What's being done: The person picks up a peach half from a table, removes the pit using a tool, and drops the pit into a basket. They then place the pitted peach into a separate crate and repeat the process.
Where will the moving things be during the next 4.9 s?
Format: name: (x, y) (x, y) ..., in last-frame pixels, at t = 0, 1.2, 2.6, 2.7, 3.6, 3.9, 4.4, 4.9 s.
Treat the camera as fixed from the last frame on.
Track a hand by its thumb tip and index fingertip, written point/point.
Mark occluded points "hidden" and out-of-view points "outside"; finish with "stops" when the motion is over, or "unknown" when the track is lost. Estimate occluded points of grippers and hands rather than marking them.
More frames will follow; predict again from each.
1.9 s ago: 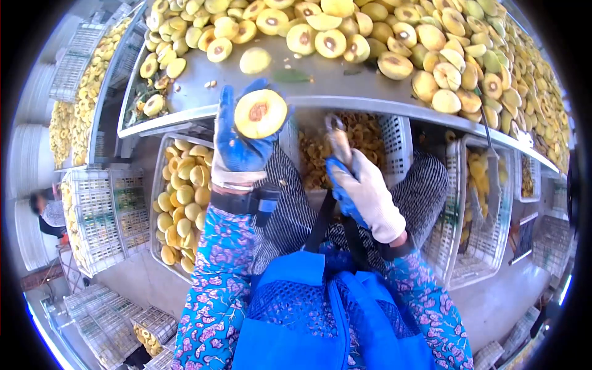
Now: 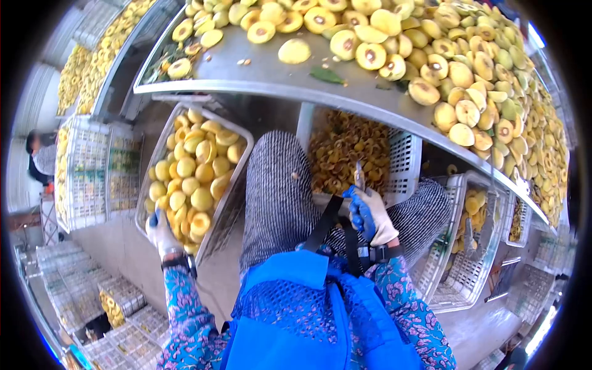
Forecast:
pitting tool with wooden handle: (360, 179) (356, 177) (356, 136) (379, 146) (333, 185) (338, 197) (343, 181) (354, 178)
yellow peach half: (294, 51) (294, 51) (327, 158) (323, 150) (339, 161) (340, 175) (346, 159) (285, 133)
left hand: (163, 207)/(165, 206) (249, 51)/(245, 38) (329, 142)/(339, 134) (312, 122)/(336, 124) (334, 139)/(342, 140) (351, 151)/(349, 154) (342, 127)/(350, 135) (271, 112)/(277, 109)
right hand: (353, 188)/(347, 196) (350, 186)/(345, 190) (348, 165)/(359, 163) (356, 169)/(361, 174) (326, 205)/(333, 205) (332, 210)/(324, 220) (352, 195)/(339, 205) (358, 198)/(340, 206)

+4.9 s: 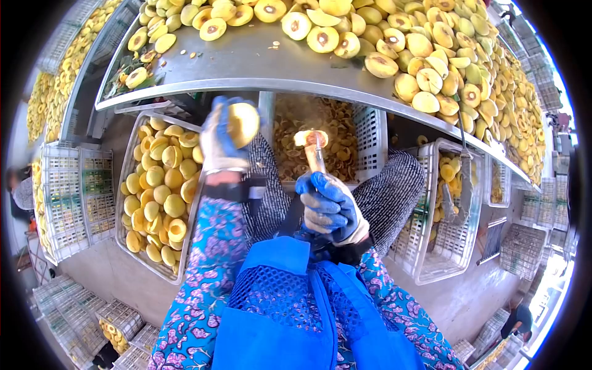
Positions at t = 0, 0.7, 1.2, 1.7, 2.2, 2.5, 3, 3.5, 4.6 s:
pitting tool with wooden handle: (314, 157) (317, 181) (332, 148) (312, 128) (292, 152) (295, 168) (296, 169) (289, 172) (294, 164)
yellow peach half: (213, 29) (213, 29) (226, 43) (255, 105) (283, 130) (295, 144) (296, 150) (289, 153) (136, 180)
left hand: (225, 105)/(232, 102) (152, 73)/(144, 67) (232, 36)/(225, 27) (222, 81)/(257, 76) (262, 104)/(286, 107) (295, 118)/(301, 125) (301, 120)/(306, 133) (285, 124)/(300, 134) (120, 177)/(123, 171)
right hand: (322, 177)/(304, 187) (317, 189)/(324, 178) (328, 161)/(336, 161) (303, 155)/(309, 153) (287, 179)/(302, 175) (288, 188)/(296, 190) (297, 188)/(293, 196) (298, 186)/(285, 198) (298, 174)/(292, 185)

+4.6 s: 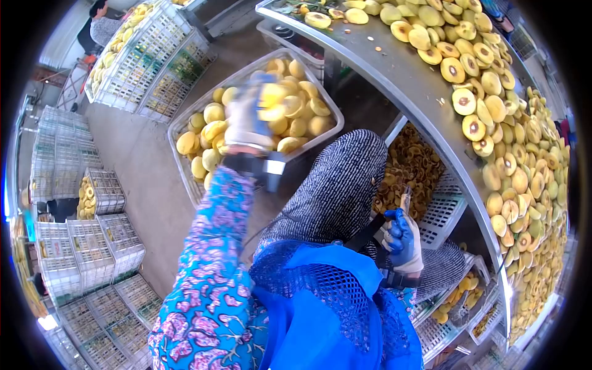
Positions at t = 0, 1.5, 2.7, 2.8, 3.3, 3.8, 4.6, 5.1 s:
pitting tool with wooden handle: (405, 202) (465, 214) (430, 204) (426, 203) (407, 209) (398, 206) (391, 210) (391, 197)
pale yellow peach half: (463, 101) (464, 106) (415, 173) (414, 176) (411, 188) (405, 187) (397, 196) (400, 182)
left hand: (265, 84)/(269, 82) (483, 105)/(474, 108) (425, 161)/(434, 164) (425, 161)/(432, 167) (428, 167)/(427, 173) (420, 169)/(418, 170) (418, 179)/(412, 182) (409, 163)/(408, 167)
right hand: (403, 211)/(391, 215) (459, 216)/(450, 210) (420, 219)/(426, 222) (417, 219)/(424, 221) (397, 224)/(404, 227) (388, 221)/(391, 222) (382, 223)/(381, 226) (379, 207)/(376, 211)

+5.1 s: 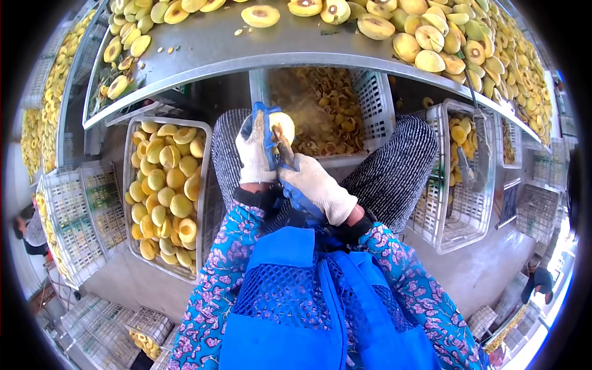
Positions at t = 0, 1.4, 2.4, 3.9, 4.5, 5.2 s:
pitting tool with wooden handle: (285, 150) (293, 138) (329, 124) (294, 141) (282, 161) (281, 129)
yellow peach half: (261, 16) (261, 16) (261, 16) (285, 113) (305, 124) (142, 257)
left hand: (262, 111)/(268, 113) (265, 108)/(271, 112) (138, 27)/(131, 27) (262, 93)/(284, 93) (278, 93)/(293, 103) (128, 261)/(128, 255)
right hand: (281, 171)/(286, 173) (291, 159)/(302, 156) (321, 146)/(332, 146) (293, 169)/(306, 163) (308, 165)/(296, 186) (289, 144)/(295, 144)

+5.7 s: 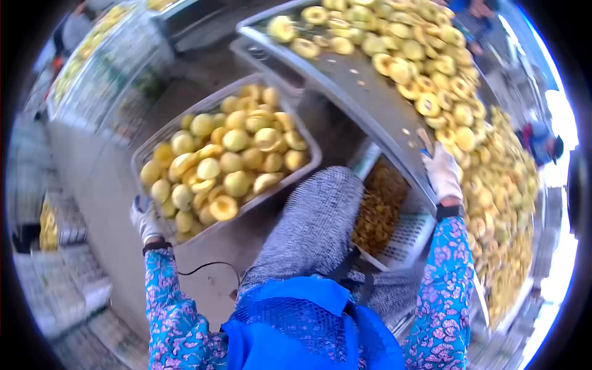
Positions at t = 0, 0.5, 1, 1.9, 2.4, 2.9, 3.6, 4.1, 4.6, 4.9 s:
pitting tool with wooden handle: (426, 142) (403, 129) stops
white plastic crate of pitted peach halves: (227, 157) (228, 159) (234, 162) (236, 165) (232, 163) (231, 166) (229, 162) (225, 158) stops
left hand: (151, 200)/(141, 196) (171, 126)/(166, 119) (180, 127)/(177, 120) (191, 108)/(184, 106) (190, 104)/(183, 105) (189, 103)/(183, 105) (179, 104)/(173, 101) (192, 138)/(182, 130) (148, 150)/(142, 146) (149, 151)/(147, 150)
right hand: (419, 150)/(430, 149) (248, 198)/(247, 187) (235, 202)/(237, 198) (229, 201)/(231, 199) (227, 201)/(230, 200) (226, 199)/(230, 199) (231, 202)/(231, 200) (254, 208)/(254, 192) (287, 201)/(288, 187) (285, 202)/(288, 188)

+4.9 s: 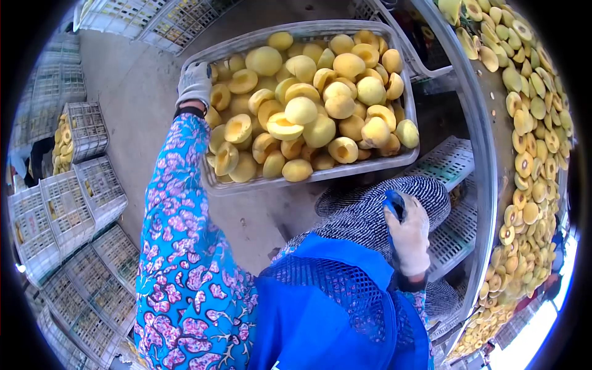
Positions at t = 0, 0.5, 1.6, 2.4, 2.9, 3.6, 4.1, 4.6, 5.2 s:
left hand: (208, 70)/(206, 68) (249, 133)/(245, 107) (302, 104)/(286, 76) (322, 45)/(316, 34) (361, 111)/(358, 89) (294, 40)/(283, 28) (329, 54)/(323, 26) (292, 142)/(295, 113) (200, 81)/(198, 77)

